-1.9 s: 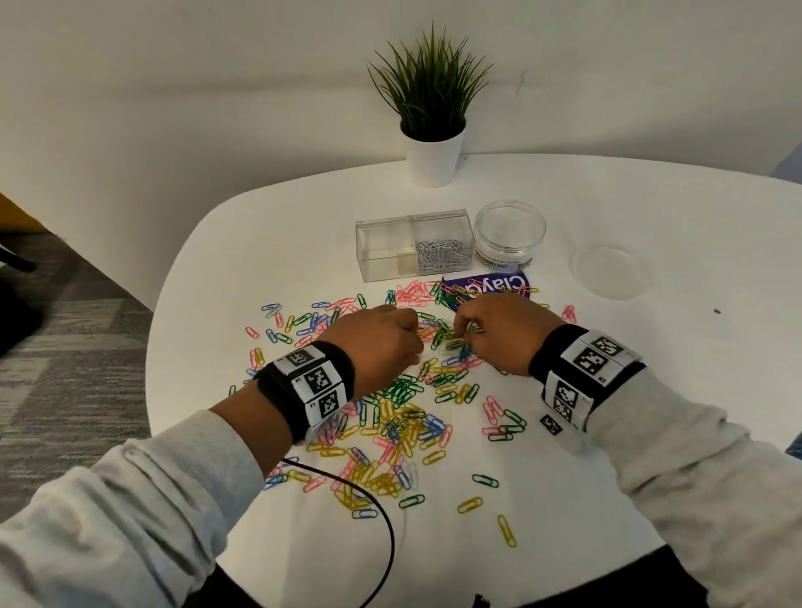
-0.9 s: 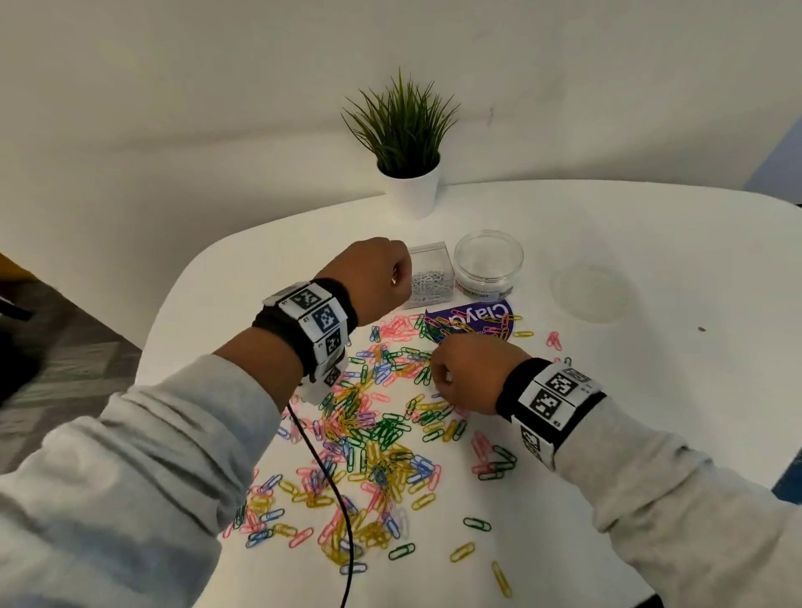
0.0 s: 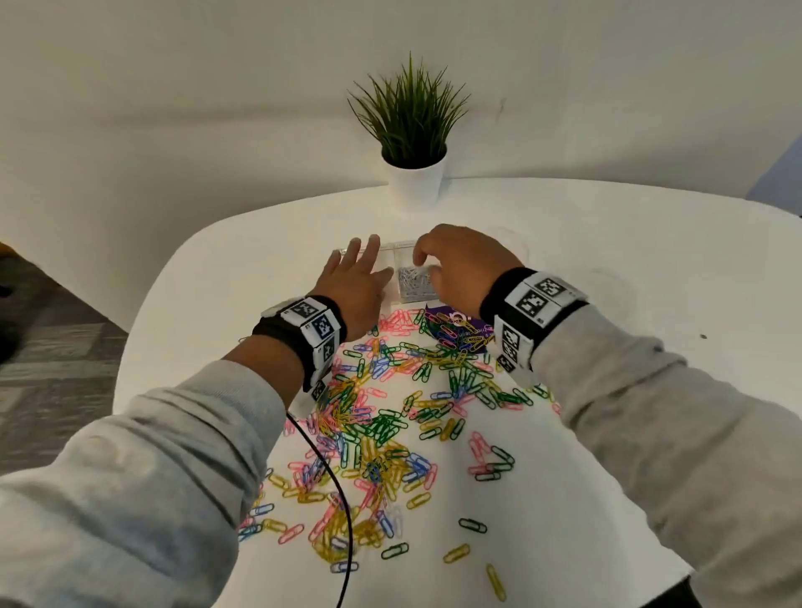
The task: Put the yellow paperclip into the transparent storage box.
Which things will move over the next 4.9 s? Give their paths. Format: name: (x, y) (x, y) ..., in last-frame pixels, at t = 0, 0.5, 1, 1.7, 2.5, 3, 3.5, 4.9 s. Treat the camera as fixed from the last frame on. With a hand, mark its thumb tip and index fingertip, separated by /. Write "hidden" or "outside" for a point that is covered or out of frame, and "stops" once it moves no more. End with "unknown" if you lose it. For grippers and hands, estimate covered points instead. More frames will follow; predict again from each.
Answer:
left hand: (378, 291)/(389, 266) (398, 360)/(430, 358) (333, 336)/(346, 328) (218, 368)/(233, 351) (231, 383)/(243, 378) (220, 398)/(239, 379) (186, 510)/(221, 484) (226, 481)/(243, 470)
right hand: (438, 270)/(420, 269) (446, 344)/(430, 343) (436, 341)/(437, 341) (431, 346)/(433, 339) (429, 247)/(423, 246) (503, 481)/(493, 480) (483, 528)/(482, 528) (411, 512)/(417, 513)

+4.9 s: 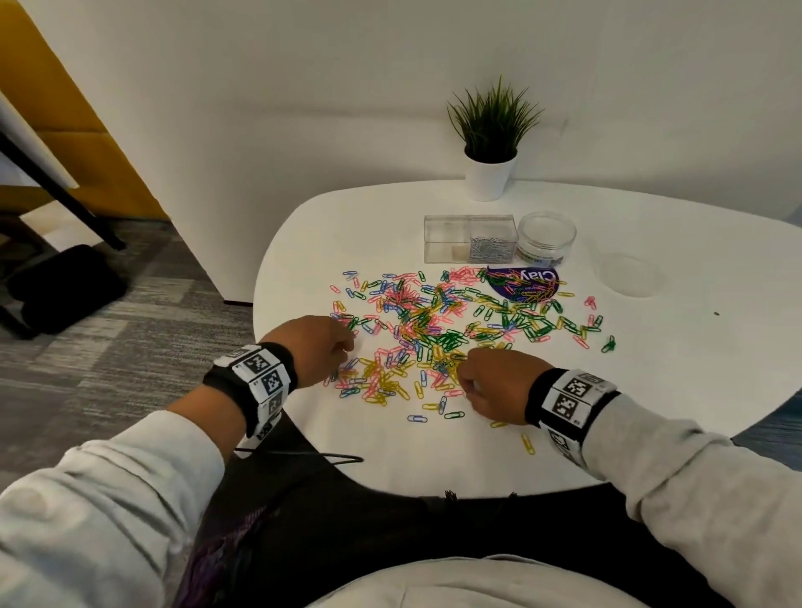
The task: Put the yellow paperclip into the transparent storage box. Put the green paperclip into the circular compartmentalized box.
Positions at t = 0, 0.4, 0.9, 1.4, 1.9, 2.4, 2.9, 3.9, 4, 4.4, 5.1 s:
yellow paperclip: (528, 444) (528, 444) (528, 444) (537, 435) (546, 427) (539, 379) hidden hidden hidden hidden hidden
left hand: (342, 349)/(350, 348) (342, 355)/(348, 350) (319, 343)/(324, 346) (383, 408)/(373, 399) (370, 389)/(357, 389) (377, 363)/(383, 346) (409, 390)/(411, 382) (428, 400)/(426, 402) (424, 399)/(420, 400) (401, 317)/(386, 337) (454, 221)/(458, 223)
right hand: (468, 391)/(472, 394) (502, 255)/(508, 259) (497, 231)/(493, 223) (520, 438)/(541, 426) (552, 432)/(557, 427) (552, 389)/(531, 387) (493, 427)/(496, 425) (492, 370)/(500, 370) (493, 333)/(497, 335) (464, 210)/(455, 211) (617, 312)/(602, 306)

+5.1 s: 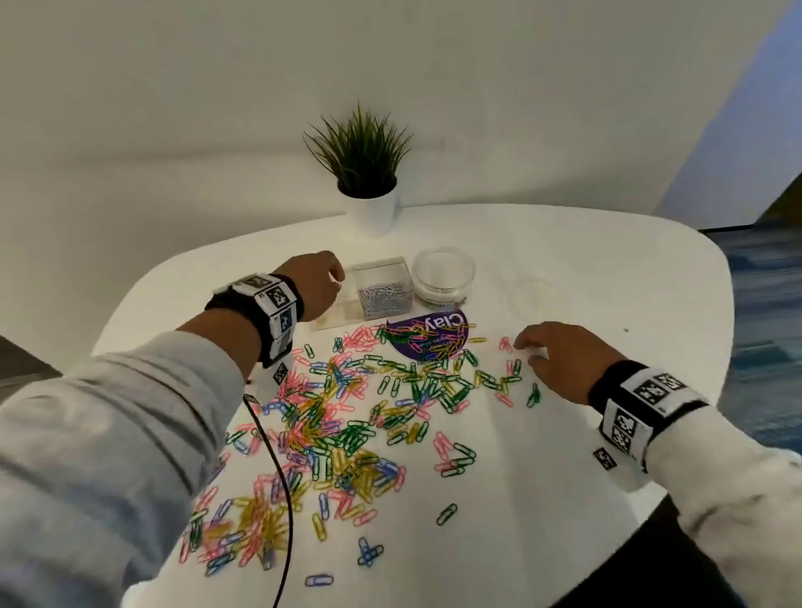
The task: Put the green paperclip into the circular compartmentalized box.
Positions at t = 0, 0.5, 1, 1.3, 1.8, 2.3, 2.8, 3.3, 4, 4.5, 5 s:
left hand: (334, 279)/(340, 279) (406, 320)/(405, 331) (420, 328)/(424, 333) (404, 322)/(413, 323) (417, 318)/(421, 322) (420, 336)/(417, 335) (400, 302)/(404, 303) (440, 322)/(451, 325) (431, 302)/(425, 320) (440, 337)/(437, 344) (329, 270)/(333, 274)
right hand: (533, 355)/(517, 348) (486, 339)/(480, 335) (483, 326)/(486, 323) (484, 330)/(482, 330) (473, 318)/(471, 315) (476, 326)/(481, 328) (469, 329)/(464, 326) (474, 329)/(471, 330) (480, 324)/(478, 317) (466, 340)/(468, 338) (469, 321)/(465, 312)

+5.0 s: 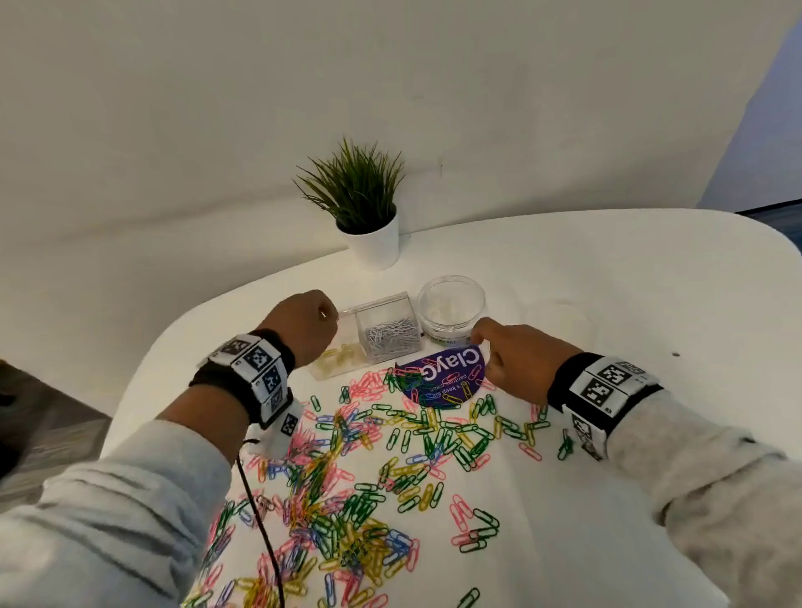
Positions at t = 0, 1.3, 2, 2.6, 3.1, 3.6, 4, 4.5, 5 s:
left hand: (326, 317)/(332, 320) (425, 406)/(440, 399) (431, 420)/(425, 415) (410, 410)/(429, 395) (404, 408)/(419, 408) (469, 440)/(477, 430) (452, 439)/(452, 442) (450, 427)/(449, 419) (452, 418)/(438, 432)
right hand: (481, 360)/(477, 349) (467, 392)/(459, 391) (448, 390)/(450, 388) (452, 385)/(451, 383) (478, 362)/(463, 359) (475, 396)/(470, 392) (472, 395)/(475, 397) (509, 392)/(502, 393) (509, 389)/(511, 394)

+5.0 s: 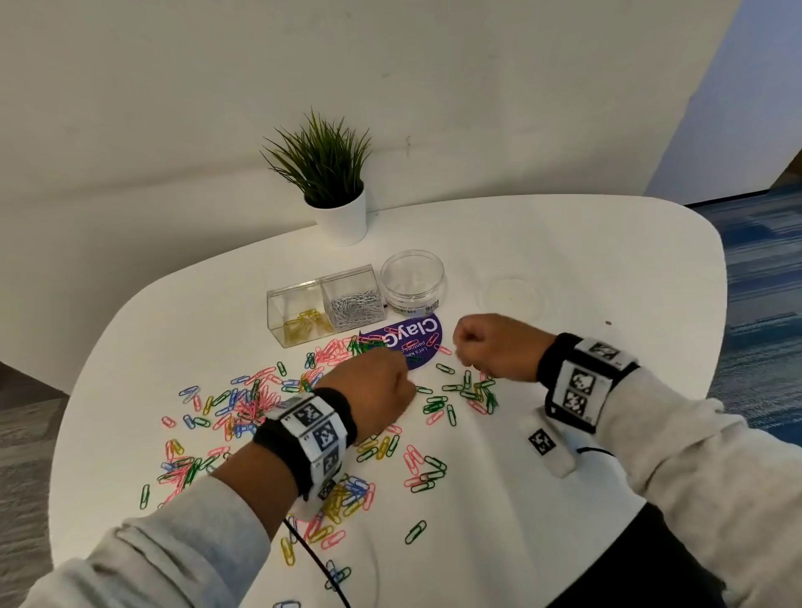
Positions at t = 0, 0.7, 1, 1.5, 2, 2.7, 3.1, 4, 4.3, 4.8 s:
left hand: (408, 377)/(395, 390) (416, 408)/(426, 389) (385, 420)/(376, 420) (364, 425)/(363, 432) (292, 350)/(291, 367) (260, 296)/(284, 272) (293, 387)/(315, 366) (277, 373)/(281, 377) (270, 373)/(281, 370) (278, 374)/(282, 375)
right hand: (460, 351)/(462, 355) (481, 390)/(478, 381) (480, 386)/(488, 384) (494, 392)/(496, 390) (475, 375)/(480, 374) (302, 278)/(294, 286) (335, 376)/(341, 375) (360, 367)/(356, 370) (370, 352)/(359, 356) (369, 370)/(371, 372)

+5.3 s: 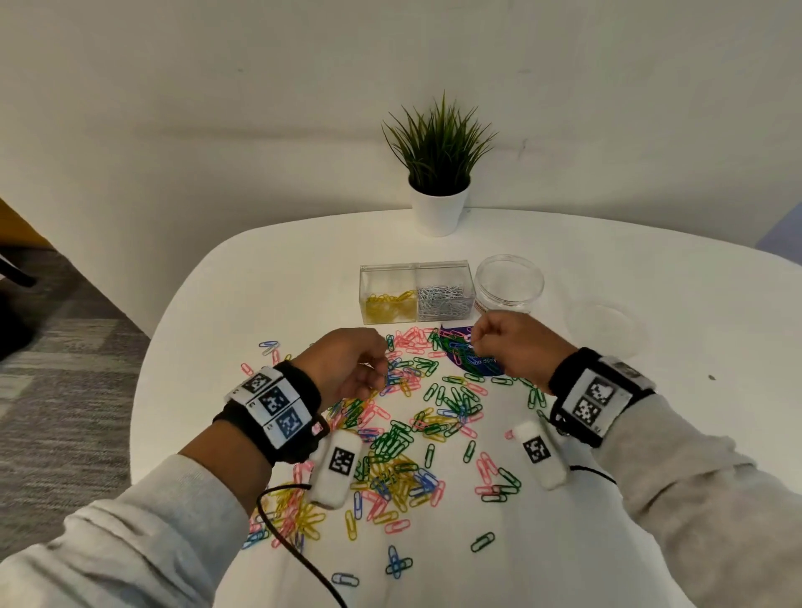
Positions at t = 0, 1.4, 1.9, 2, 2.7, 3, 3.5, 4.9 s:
left hand: (383, 350)/(384, 356) (370, 273)/(389, 258) (388, 316)/(401, 321) (375, 363)/(397, 370) (381, 384)/(377, 376) (367, 367)/(371, 373) (379, 383)/(382, 375) (350, 358)/(348, 364)
right hand: (478, 345)/(472, 346) (391, 265)/(380, 246) (430, 353)/(414, 359) (436, 355)/(423, 356) (426, 366)/(411, 361) (436, 362)/(427, 366) (430, 366)/(415, 358) (421, 408)/(420, 405)

